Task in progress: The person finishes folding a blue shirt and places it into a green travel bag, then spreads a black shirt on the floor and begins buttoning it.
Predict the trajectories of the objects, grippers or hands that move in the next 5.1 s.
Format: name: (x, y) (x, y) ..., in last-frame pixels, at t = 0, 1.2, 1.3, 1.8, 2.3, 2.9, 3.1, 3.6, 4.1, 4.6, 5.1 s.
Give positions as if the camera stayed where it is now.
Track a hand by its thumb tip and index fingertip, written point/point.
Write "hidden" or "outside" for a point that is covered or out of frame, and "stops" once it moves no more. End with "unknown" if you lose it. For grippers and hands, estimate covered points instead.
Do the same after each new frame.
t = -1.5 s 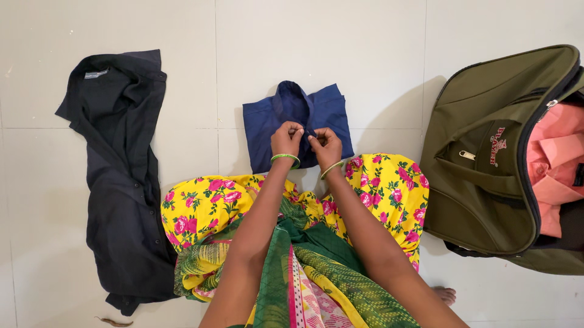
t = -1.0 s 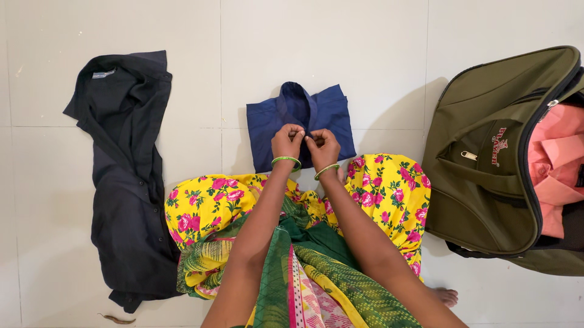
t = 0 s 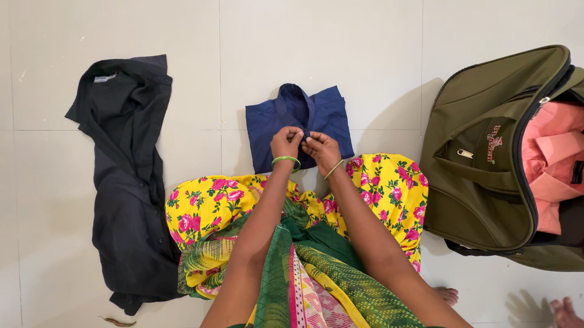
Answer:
left hand: (301, 132)/(299, 132) (301, 137)/(298, 131) (301, 136)/(299, 131) (301, 133)/(296, 131) (302, 134)/(298, 132) (285, 136)/(271, 115) (253, 123)/(233, 110) (249, 103)/(246, 104) (240, 99)/(239, 101) (262, 159)/(247, 159) (248, 154)/(245, 157)
right hand: (309, 138)/(308, 135) (306, 136)/(306, 132) (306, 136)/(306, 132) (304, 138)/(305, 132) (305, 136)/(308, 129) (316, 138)/(324, 116) (335, 122)/(347, 105) (341, 95)/(347, 96) (352, 92)/(354, 93) (345, 140)/(355, 134) (349, 143)/(354, 136)

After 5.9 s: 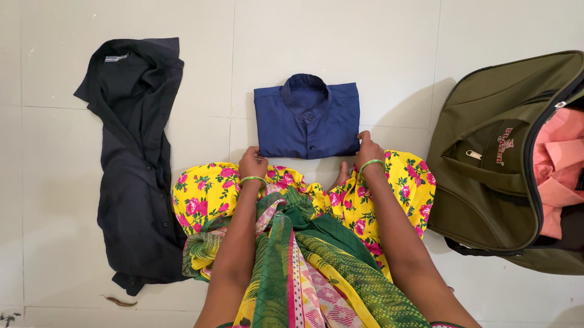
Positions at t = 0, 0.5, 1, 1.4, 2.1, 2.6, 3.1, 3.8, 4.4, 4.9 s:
folded blue shirt: (307, 119) (305, 120) (306, 125) (310, 129) (310, 129) (310, 129) (310, 129) (291, 130) (313, 117) (374, 125)
left hand: (262, 158)/(259, 150) (256, 153)/(252, 150) (307, 143)/(303, 125) (264, 123)/(243, 103) (275, 114)/(258, 92) (316, 152)/(305, 124) (255, 132)/(235, 124) (273, 128)/(251, 120) (285, 109)/(278, 96) (342, 106)/(335, 74)
right hand: (359, 152)/(362, 137) (359, 153)/(359, 147) (318, 146)/(323, 120) (339, 128)/(361, 105) (348, 121)/(364, 96) (325, 148)/(339, 118) (365, 130)/(394, 118) (329, 135)/(349, 127) (358, 136)/(375, 123) (431, 164)/(437, 155)

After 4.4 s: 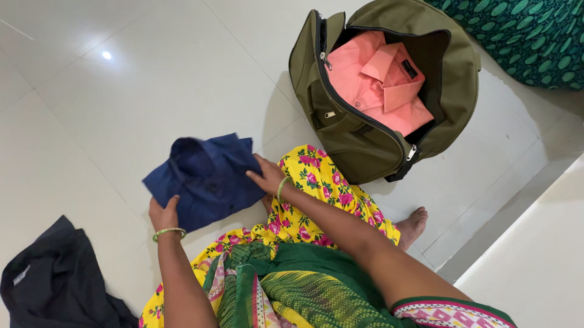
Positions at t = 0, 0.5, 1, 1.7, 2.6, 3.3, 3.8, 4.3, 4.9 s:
folded blue shirt: (207, 181) (241, 162) (254, 140) (406, 66) (413, 85) (397, 72) (392, 78) (382, 85) (393, 77)
left hand: (176, 195)/(164, 189) (196, 173)/(168, 157) (196, 144)/(166, 130) (315, 27)/(300, 7) (374, 48)/(371, 29) (388, 102)/(379, 65) (393, 165)/(395, 144) (362, 219)/(368, 176) (298, 309)/(308, 289)
right hand: (246, 173)/(252, 152) (294, 164)/(296, 152) (316, 153)/(318, 139) (445, 126)/(480, 112) (428, 131)/(451, 115) (435, 119)/(448, 113) (362, 94)/(361, 58) (357, 91)/(359, 59) (390, 134)/(404, 95)

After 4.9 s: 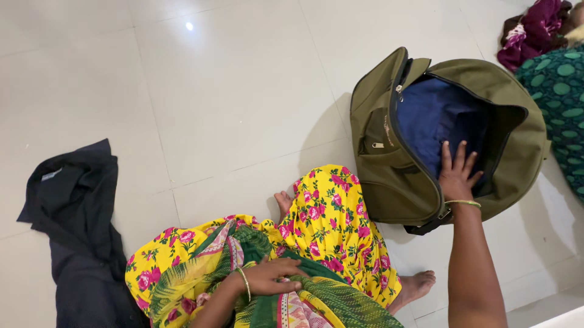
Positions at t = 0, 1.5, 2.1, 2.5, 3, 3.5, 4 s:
folded blue shirt: (440, 126) (425, 137) stops
black shirt: (84, 241) (84, 241) (70, 277) (69, 232) (93, 153) (134, 143) (130, 151)
left hand: (299, 290)/(310, 280) (153, 294)/(160, 288) (152, 287)/(108, 300) (142, 253)/(107, 255) (185, 190)/(157, 175) (228, 194)/(212, 170) (213, 191)/(210, 191)
right hand: (424, 174)/(446, 143) (439, 145)/(453, 120) (300, 185)/(294, 163) (284, 200)/(278, 184) (287, 198)/(282, 182) (278, 191)/(271, 177) (264, 184)/(261, 171)

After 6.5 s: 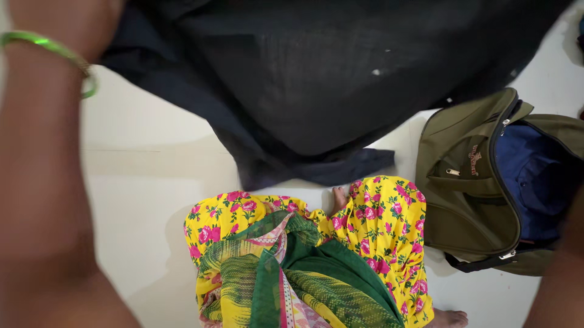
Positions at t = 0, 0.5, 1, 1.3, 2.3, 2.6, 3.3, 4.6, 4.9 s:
black shirt: (319, 77) (331, 21) (361, 37) (286, 109) (291, 108) (292, 107) (283, 108) (284, 115) (286, 114)
right hand: (578, 158)/(575, 152) (571, 157)/(569, 154) (522, 153)/(522, 153) (412, 179)/(413, 175) (369, 158)/(371, 151) (400, 155)/(415, 146) (357, 162)/(359, 159) (338, 173)/(339, 172) (349, 162)/(350, 159)

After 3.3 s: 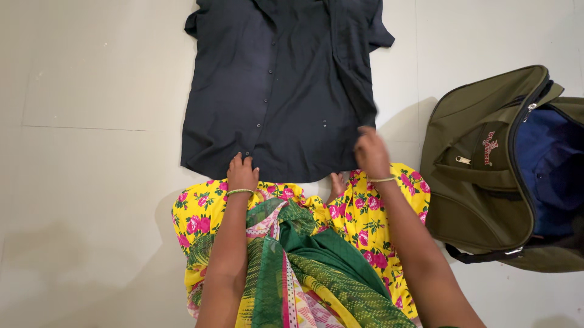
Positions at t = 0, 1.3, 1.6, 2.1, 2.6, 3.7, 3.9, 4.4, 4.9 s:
black shirt: (283, 89) (284, 97) (286, 96) (287, 99) (287, 98) (288, 103) stops
left hand: (257, 169)/(250, 157) (259, 164)/(261, 155) (260, 164)/(263, 158) (263, 164)/(260, 162) (264, 154)/(261, 154) (303, 152)/(302, 149) (302, 152)/(301, 149) stops
right hand: (359, 151)/(361, 148) (338, 161)/(339, 160) (350, 150)/(351, 147) (346, 153)/(358, 148) (349, 146)/(356, 149) (315, 155)/(324, 150) (314, 156)/(323, 151) stops

